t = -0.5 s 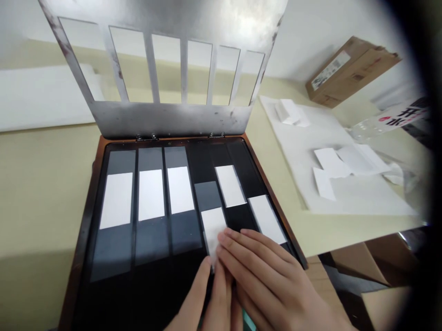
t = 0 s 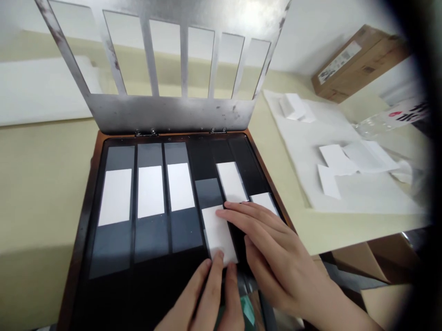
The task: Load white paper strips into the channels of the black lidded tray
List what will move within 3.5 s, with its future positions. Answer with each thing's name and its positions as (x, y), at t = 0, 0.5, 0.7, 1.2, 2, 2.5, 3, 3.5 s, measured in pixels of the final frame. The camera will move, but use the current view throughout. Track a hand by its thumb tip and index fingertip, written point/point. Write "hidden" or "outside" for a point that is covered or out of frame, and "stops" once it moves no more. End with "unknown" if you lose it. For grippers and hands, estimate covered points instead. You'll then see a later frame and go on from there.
right hand: (253, 246)/(223, 216) (254, 240)/(223, 218) (253, 239)/(222, 218) (252, 239)/(224, 219) (250, 238)/(223, 219) (249, 240)/(224, 220) (260, 234)/(228, 219) (278, 248)/(229, 248)

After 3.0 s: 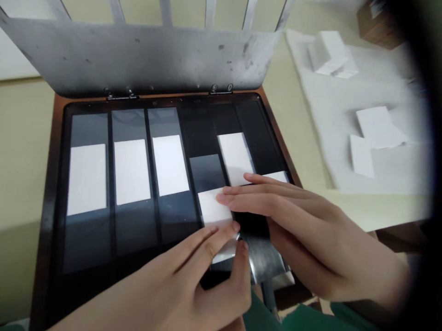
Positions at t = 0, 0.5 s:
left hand: (229, 321)/(228, 287) (220, 316)/(227, 291)
right hand: (271, 223)/(230, 206) (292, 238)/(230, 238)

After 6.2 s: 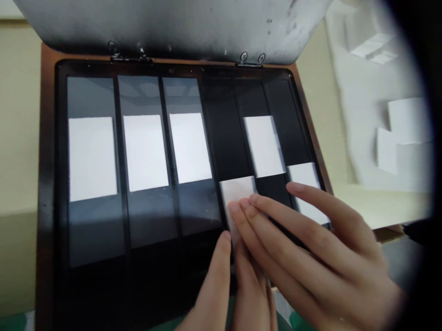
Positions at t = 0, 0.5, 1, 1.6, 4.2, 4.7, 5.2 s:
white paper strip with clear film: (241, 217) (241, 216) (240, 216) (237, 215) (230, 193) (239, 152) (239, 152)
right hand: (263, 261)/(238, 238) (276, 258)/(240, 233) unknown

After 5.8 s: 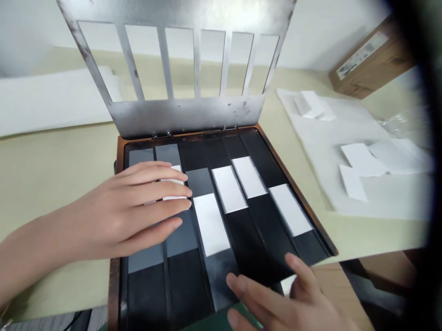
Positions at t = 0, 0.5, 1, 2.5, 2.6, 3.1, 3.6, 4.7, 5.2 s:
white paper strip with clear film: (211, 223) (215, 235) stops
left hand: (172, 217)/(190, 210) (181, 245)/(203, 225) (183, 252)/(203, 226) (189, 256)/(210, 236) (190, 258)/(211, 236) (188, 255)/(210, 235) (185, 252)/(213, 219) (192, 257)/(212, 237) (210, 316)/(228, 292)
right hand: (246, 313)/(227, 307) (245, 277)/(233, 294) unknown

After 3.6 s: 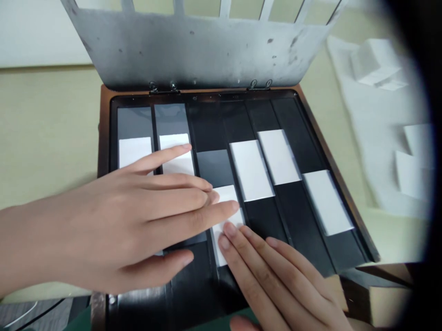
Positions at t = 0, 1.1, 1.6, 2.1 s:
left hand: (190, 246)/(231, 210) (199, 254)/(225, 229) (215, 311)/(240, 290) (232, 304)/(246, 273)
right hand: (234, 329)/(221, 245) (251, 284)/(227, 233) (266, 272)/(236, 232) (265, 246)/(226, 229)

